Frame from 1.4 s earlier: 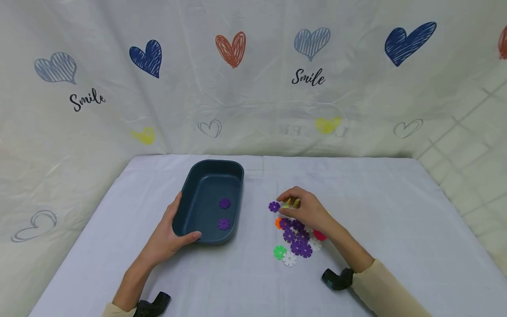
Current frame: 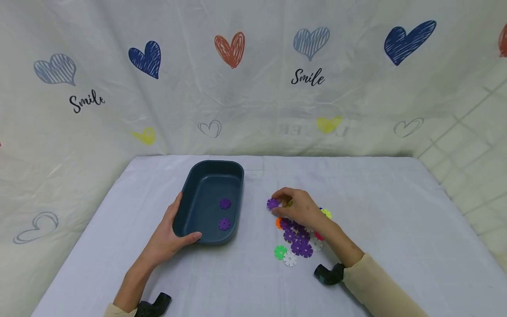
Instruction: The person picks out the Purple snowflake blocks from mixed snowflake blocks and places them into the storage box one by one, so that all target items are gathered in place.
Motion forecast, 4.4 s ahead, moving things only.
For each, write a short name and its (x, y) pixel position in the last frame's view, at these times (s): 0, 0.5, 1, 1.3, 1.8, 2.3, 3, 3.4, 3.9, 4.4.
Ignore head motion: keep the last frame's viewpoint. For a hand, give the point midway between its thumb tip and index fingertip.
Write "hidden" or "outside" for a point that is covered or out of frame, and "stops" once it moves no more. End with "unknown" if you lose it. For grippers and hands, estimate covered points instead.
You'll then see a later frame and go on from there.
purple snowflake block: (273, 203) (270, 196) (265, 192) (262, 191) (257, 189) (251, 187) (242, 189) (237, 188) (235, 187) (234, 184)
right hand: (280, 207) (277, 200) (271, 194) (269, 193) (263, 190) (257, 189) (248, 191) (244, 191) (242, 189) (241, 186)

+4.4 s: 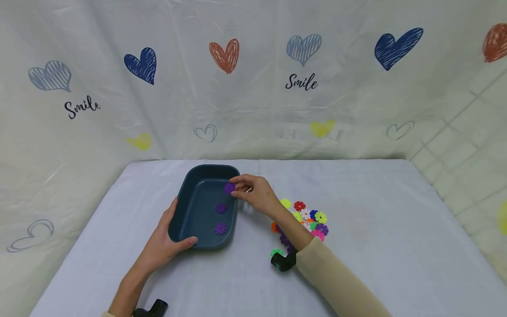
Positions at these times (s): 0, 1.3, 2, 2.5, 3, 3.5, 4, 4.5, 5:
right hand: (237, 189) (235, 187) (249, 191) (259, 193) (269, 196) (273, 200) (278, 204) (283, 209) (288, 215)

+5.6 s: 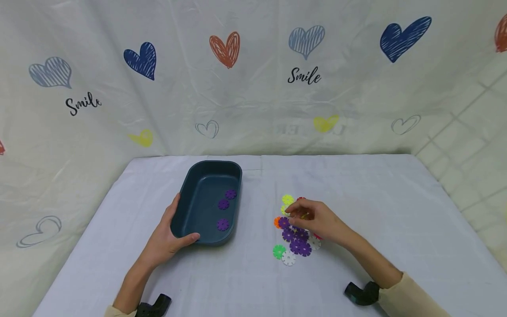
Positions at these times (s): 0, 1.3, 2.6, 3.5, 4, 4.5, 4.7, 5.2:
purple snowflake block: (297, 226) (298, 222) (295, 220) (289, 208) (281, 202) (273, 200) (269, 200) (261, 198)
right hand: (295, 219) (303, 226) (300, 224) (294, 212) (286, 204) (278, 203) (275, 202) (267, 199)

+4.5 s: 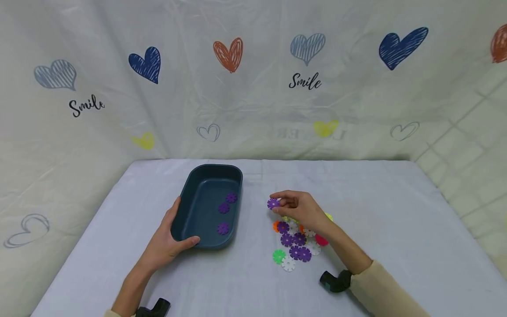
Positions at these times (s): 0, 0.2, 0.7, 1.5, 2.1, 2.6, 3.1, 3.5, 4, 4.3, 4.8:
purple snowflake block: (273, 203) (270, 203) (262, 201) (252, 201) (243, 199) (234, 198) (228, 199) (222, 200) (217, 199) (214, 200) (211, 217)
right hand: (279, 206) (275, 205) (268, 202) (257, 201) (249, 200) (239, 200) (233, 200) (226, 202) (221, 201) stops

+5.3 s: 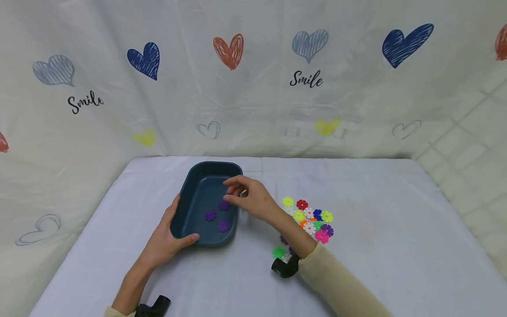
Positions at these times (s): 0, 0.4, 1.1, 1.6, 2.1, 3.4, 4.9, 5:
right hand: (231, 193) (239, 195) (253, 199) (260, 204) (264, 207) (279, 217) (288, 226) (287, 226)

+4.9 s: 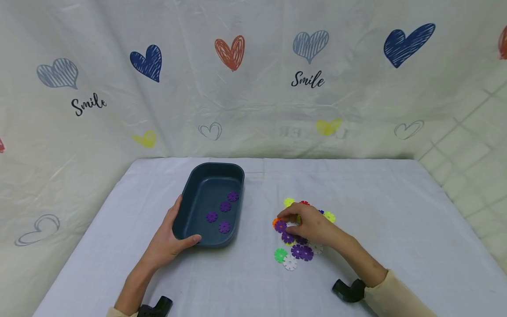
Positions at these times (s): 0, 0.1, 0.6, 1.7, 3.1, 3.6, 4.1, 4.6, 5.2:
purple snowflake block: (280, 226) (280, 226) (279, 226) (277, 223) (264, 201) (256, 199) (248, 199) (242, 200) (233, 200)
right hand: (290, 227) (289, 227) (285, 229) (283, 224) (271, 200) (263, 197) (256, 197) (249, 197) (240, 199)

